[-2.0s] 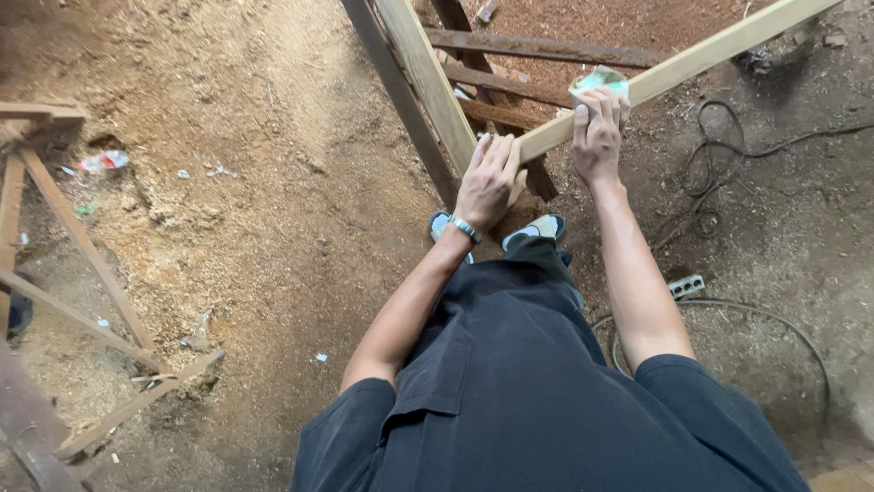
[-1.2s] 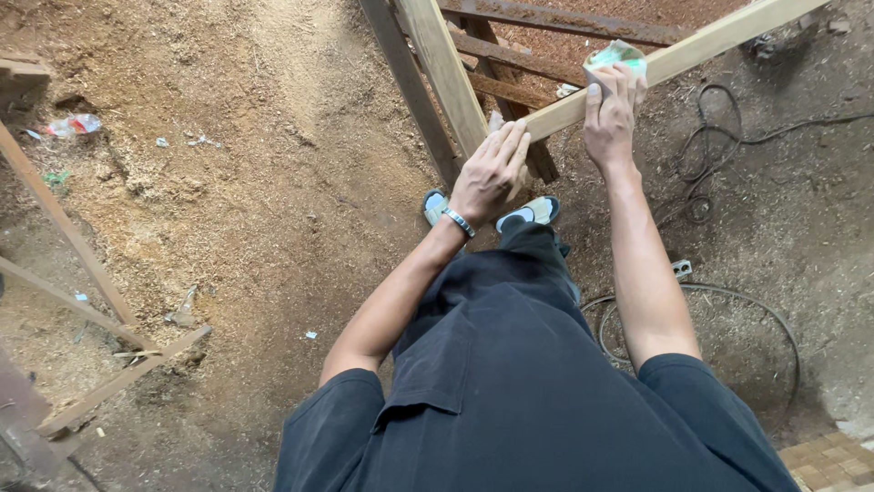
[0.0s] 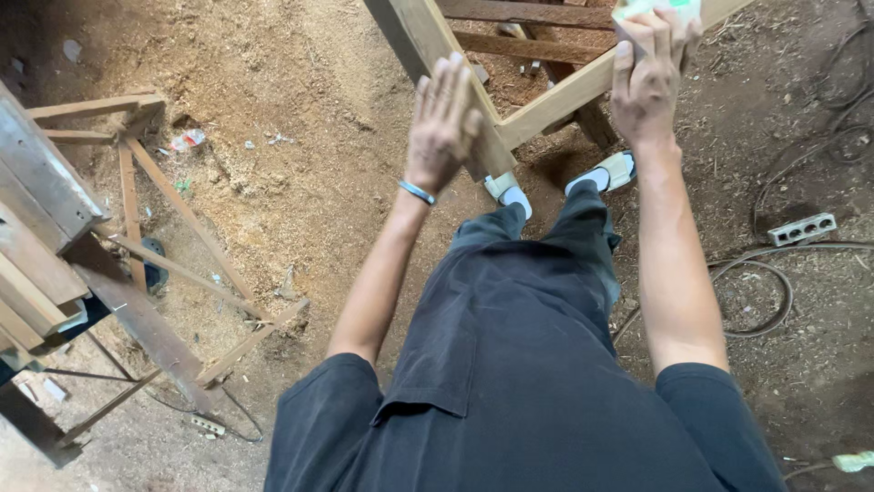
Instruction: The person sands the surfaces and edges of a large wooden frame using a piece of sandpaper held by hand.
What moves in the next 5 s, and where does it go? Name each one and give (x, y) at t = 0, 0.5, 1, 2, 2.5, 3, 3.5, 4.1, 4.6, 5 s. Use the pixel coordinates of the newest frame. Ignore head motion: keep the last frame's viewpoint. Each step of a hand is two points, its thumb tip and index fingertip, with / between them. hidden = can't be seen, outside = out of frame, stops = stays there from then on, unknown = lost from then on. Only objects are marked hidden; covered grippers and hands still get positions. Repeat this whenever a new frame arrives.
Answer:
green-backed piece of sandpaper: (655, 14) (651, 22) (542, 75) (533, 84) (528, 97) outside outside outside outside outside
left hand: (472, 108)/(461, 66) (489, 139)/(495, 99) (510, 125)/(498, 90) (533, 158)/(478, 97) (534, 158)/(478, 98) (529, 155)/(483, 93) (563, 134)/(542, 74) (620, 83)/(577, 61) (595, 103)/(579, 61) (601, 109)/(573, 62)
right hand: (623, 42)/(621, 28) (630, 40)/(625, 21) (546, 109)/(541, 88) (526, 137)/(513, 112) (532, 142)/(514, 123) (630, 49)/(624, 47) outside outside outside outside

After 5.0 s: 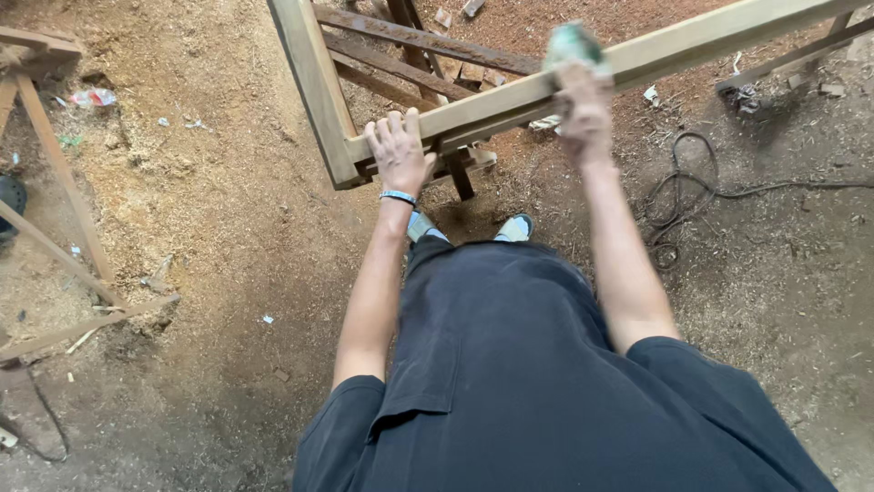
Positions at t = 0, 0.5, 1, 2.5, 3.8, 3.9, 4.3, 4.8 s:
green-backed piece of sandpaper: (576, 55) (575, 60) (555, 75) (461, 91) (705, 15) (680, 19) outside (626, 38)
left hand: (434, 155)/(410, 110) (438, 148)/(409, 106) (437, 154)/(411, 106) (418, 142)/(400, 99) (481, 113)/(459, 99) (479, 110)/(459, 98) (468, 105)/(461, 89) (490, 118)/(458, 98)
right hand: (559, 84)/(550, 71) (624, 43)/(600, 36) (564, 73)/(567, 67) (454, 115)/(451, 101) (655, 48)/(668, 14) (627, 48)/(639, 19) (679, 43)/(684, 5) (617, 75)/(605, 48)

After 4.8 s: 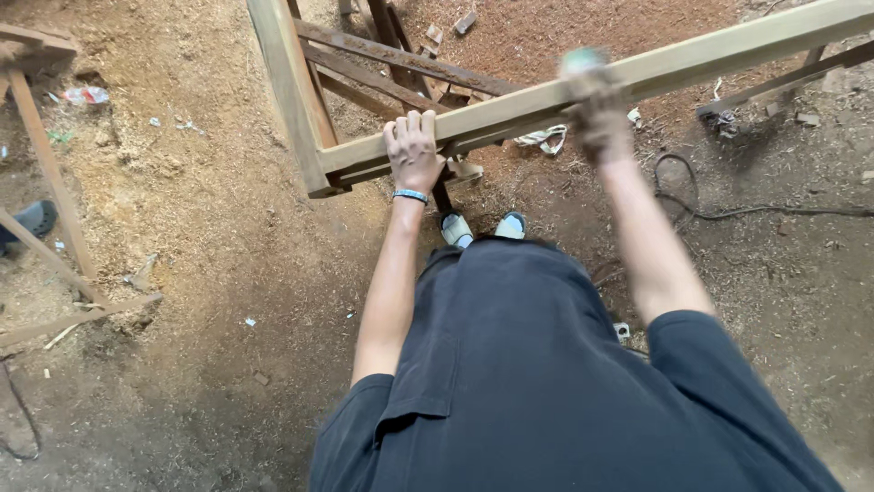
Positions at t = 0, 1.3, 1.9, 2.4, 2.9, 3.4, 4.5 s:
green-backed piece of sandpaper: (584, 71) (648, 46) (691, 28) (647, 51) (621, 49) (657, 36) (729, 9)
left hand: (457, 140)/(425, 120) (524, 129)/(502, 87) (591, 95)/(564, 81) (584, 111)/(569, 77) (522, 128)/(503, 76) (526, 110)/(502, 82) (525, 121)/(503, 86)
right hand: (577, 105)/(565, 79) (639, 74)/(628, 50) (684, 43)/(684, 27) (634, 53)/(630, 58) (616, 42)/(617, 73) (640, 33)/(658, 57) (724, 17)/(710, 21)

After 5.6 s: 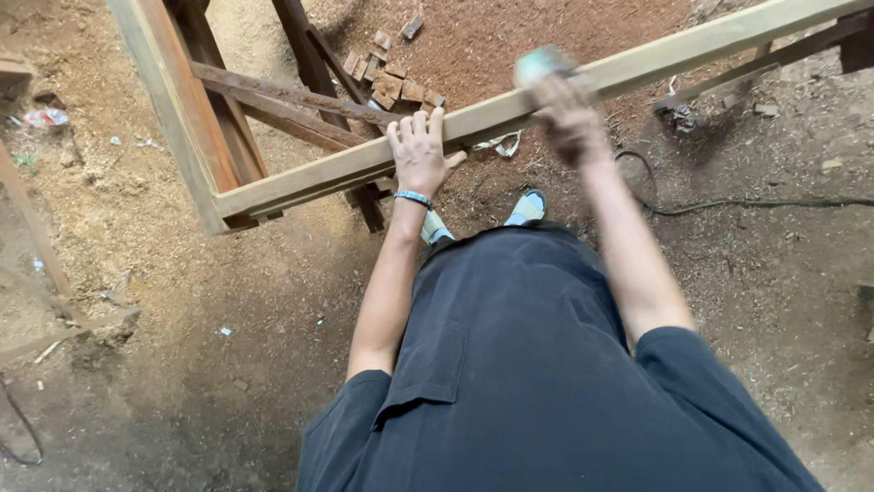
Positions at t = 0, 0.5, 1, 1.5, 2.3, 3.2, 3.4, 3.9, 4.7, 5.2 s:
green-backed piece of sandpaper: (544, 71) (535, 64) (626, 37) (681, 20) (749, 21) (688, 23) (728, 13) (669, 22) (641, 40) (704, 11)
left hand: (463, 159)/(434, 113) (459, 149)/(438, 112) (452, 153)/(437, 115) (465, 144)/(434, 116) (463, 147)/(437, 114) (572, 111)/(546, 74) (575, 102)/(554, 72) (605, 88)/(565, 70) (569, 101)/(557, 75) (555, 82)/(555, 72)
right hand: (536, 109)/(535, 92) (525, 103)/(524, 81) (625, 34)/(635, 52) (660, 45)/(655, 49) (710, 45)/(728, 14) (666, 36)/(665, 44) (724, 47)/(712, 24) (663, 34)/(659, 50) (641, 37)/(645, 49) (711, 10)/(712, 27)

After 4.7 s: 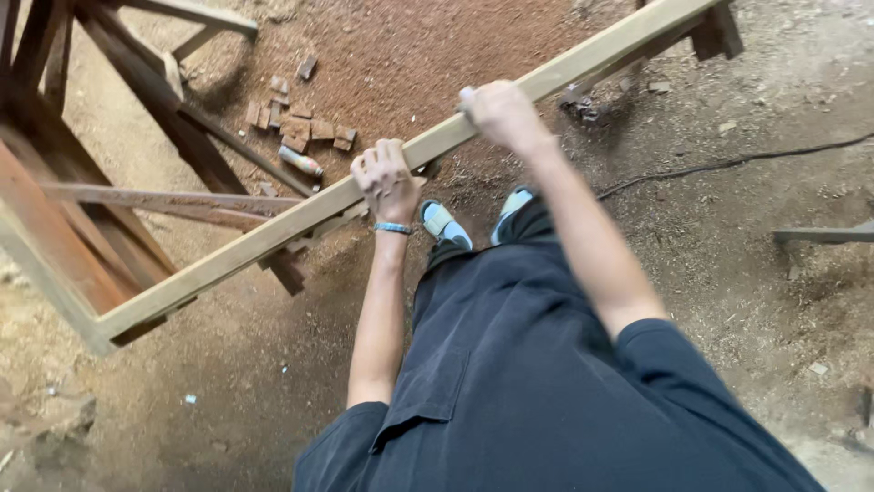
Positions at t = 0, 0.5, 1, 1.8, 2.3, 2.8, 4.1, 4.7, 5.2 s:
green-backed piece of sandpaper: (471, 98) (525, 59) outside (638, 5) outside outside outside outside outside
left hand: (419, 164)/(397, 148) (400, 151)/(397, 143) (461, 152)/(423, 116) (545, 106)/(525, 67) (535, 107)/(520, 65) (531, 107)/(525, 65) (603, 76)/(586, 23) (598, 79)/(585, 35) (606, 68)/(598, 23)
right hand: (468, 97)/(478, 104) (530, 59)/(538, 71) outside (622, 23)/(621, 20) outside outside outside outside outside

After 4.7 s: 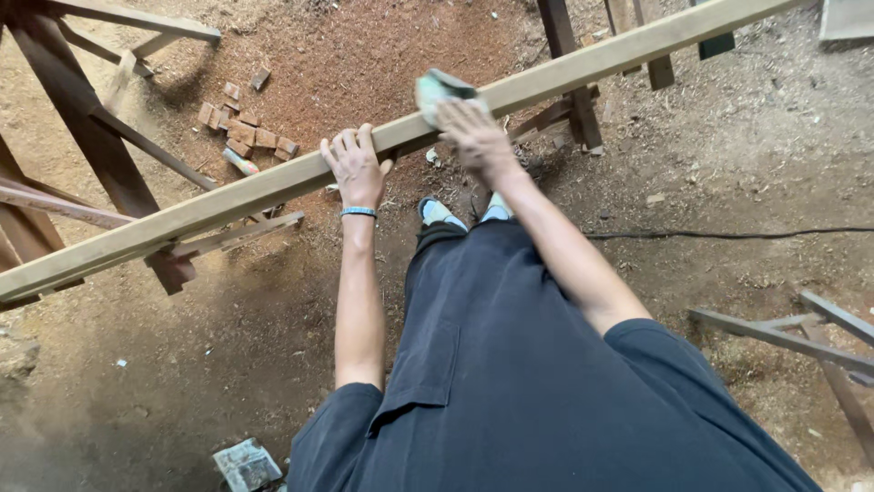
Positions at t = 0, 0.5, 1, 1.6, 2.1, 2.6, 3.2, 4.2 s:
green-backed piece of sandpaper: (447, 98) (483, 71) (648, 41) (674, 19) (577, 38) (577, 59) (577, 61) (587, 37)
left hand: (392, 165)/(367, 128) (392, 158)/(366, 124) (398, 157)/(367, 125) (398, 157)/(368, 121) (464, 139)/(432, 97) (470, 130)/(439, 99) stops
right hand: (455, 130)/(454, 118) (475, 112)/(474, 86) (561, 69)/(566, 47) (646, 33)/(640, 29) (579, 63)/(565, 67) (555, 59)/(555, 68) (542, 66)/(543, 73) (591, 61)/(572, 40)

